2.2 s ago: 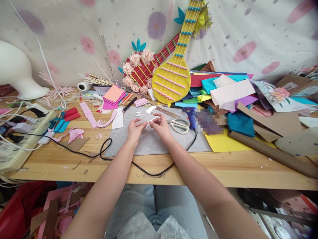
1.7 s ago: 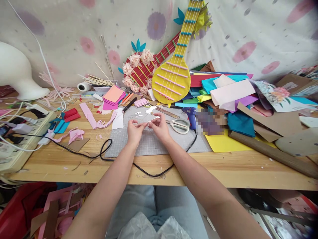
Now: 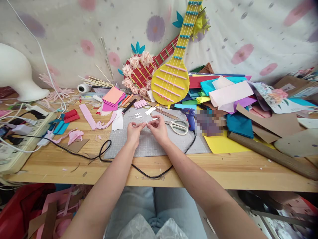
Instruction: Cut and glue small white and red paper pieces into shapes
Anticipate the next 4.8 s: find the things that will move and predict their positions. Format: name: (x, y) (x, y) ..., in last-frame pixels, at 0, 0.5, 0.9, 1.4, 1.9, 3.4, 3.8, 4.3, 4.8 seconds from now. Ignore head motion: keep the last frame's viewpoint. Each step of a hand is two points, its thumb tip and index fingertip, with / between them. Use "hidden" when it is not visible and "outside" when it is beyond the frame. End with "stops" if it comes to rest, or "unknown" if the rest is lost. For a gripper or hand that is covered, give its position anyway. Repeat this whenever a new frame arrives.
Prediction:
blue hot glue gun: (190, 116) (190, 116) (190, 116) (190, 116) (190, 114) (161, 123) stops
right hand: (147, 124)/(153, 118) (145, 126)/(151, 119) (148, 124)/(155, 119) (147, 125)/(153, 120) (184, 118)/(191, 118) (157, 128)/(159, 127) (157, 126)/(159, 125) (156, 128)/(158, 128) (157, 125)/(159, 125)

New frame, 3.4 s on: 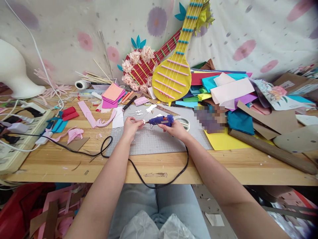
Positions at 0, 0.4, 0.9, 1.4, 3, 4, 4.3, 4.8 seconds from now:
blue hot glue gun: (163, 120) (164, 119) (163, 120) (164, 118) (162, 118) (184, 113) (190, 112) (190, 112)

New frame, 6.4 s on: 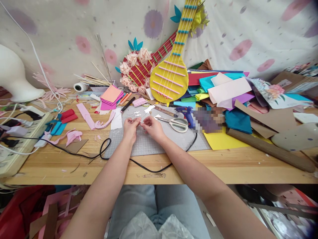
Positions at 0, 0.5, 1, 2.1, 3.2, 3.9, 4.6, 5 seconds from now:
blue hot glue gun: (187, 112) (187, 112) (187, 112) (187, 112) (187, 112) (187, 112) (187, 112) (178, 114)
left hand: (141, 118)/(132, 119) (131, 112)/(134, 118) (142, 119)/(133, 119) (135, 114)/(133, 118) (143, 117)/(144, 120) (143, 116)/(145, 120) (142, 117)/(142, 120) (144, 118)/(145, 122)
right hand: (140, 124)/(144, 123) (142, 121)/(145, 124) (142, 123)/(143, 125) (143, 121)/(146, 124) (142, 121)/(145, 125) (142, 121)/(145, 124) (172, 120)/(178, 124) unknown

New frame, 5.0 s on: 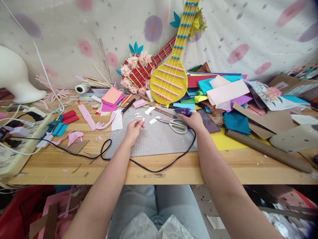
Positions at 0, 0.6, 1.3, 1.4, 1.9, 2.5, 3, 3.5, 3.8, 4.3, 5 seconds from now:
blue hot glue gun: (177, 115) (166, 118) (164, 119) (164, 118) (163, 119) (164, 118) (189, 111) stops
thin wooden stick: hidden hidden hidden hidden hidden hidden (140, 127) (140, 129) (140, 128) (144, 129) (146, 132)
left hand: (144, 119)/(145, 122) (144, 120)/(145, 124) (145, 121)/(145, 125) (145, 121)/(145, 124) (145, 121)/(145, 126) (146, 121)/(146, 125) (144, 120)/(144, 123) (145, 123)/(145, 123) (144, 124)/(145, 123) (149, 126)/(147, 127) (150, 125)/(148, 126)

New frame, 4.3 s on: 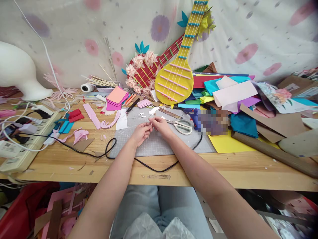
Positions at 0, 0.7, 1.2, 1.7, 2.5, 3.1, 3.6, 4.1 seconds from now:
small rolled white paper piece: (151, 122) (153, 122) (153, 123) (155, 123) (163, 118) (162, 117) (163, 117) (142, 115)
thin wooden stick: (149, 129) (150, 132) (151, 127) (152, 125) (139, 117) (136, 115) (133, 112) hidden
left hand: (153, 126)/(151, 127) (155, 126)/(153, 127) (155, 125)/(154, 126) (155, 125)/(156, 127) (140, 116)/(140, 117) (138, 117)/(138, 116) (133, 113)/(134, 112) unknown
right hand: (149, 117)/(152, 123) (152, 117)/(154, 119) (159, 115)/(161, 123) (154, 119)/(155, 121) (163, 113)/(166, 119) (162, 118)/(162, 118) (163, 120)/(161, 118) (141, 123)/(142, 119)

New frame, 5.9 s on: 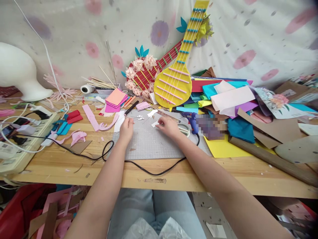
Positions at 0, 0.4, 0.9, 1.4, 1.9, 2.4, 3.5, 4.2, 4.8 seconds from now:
flat white paper strip: (155, 124) (155, 118) (153, 126) (161, 131) (159, 128) (156, 129) (156, 127) (156, 127) (156, 125)
left hand: (131, 119)/(132, 124) (131, 120)/(131, 126) (135, 122)/(134, 121) (123, 119)/(121, 116) (107, 116)/(108, 116) (108, 116)/(108, 115) (134, 121)/(135, 119) (137, 122)/(141, 115) (159, 126)/(152, 123)
right hand: (157, 125)/(158, 124) (157, 122)/(156, 119) (159, 123)/(161, 120) (160, 122)/(157, 124) (158, 118)/(156, 119) (150, 119)/(149, 119) (166, 120)/(165, 120) (167, 123)/(165, 124) (166, 123)/(166, 124)

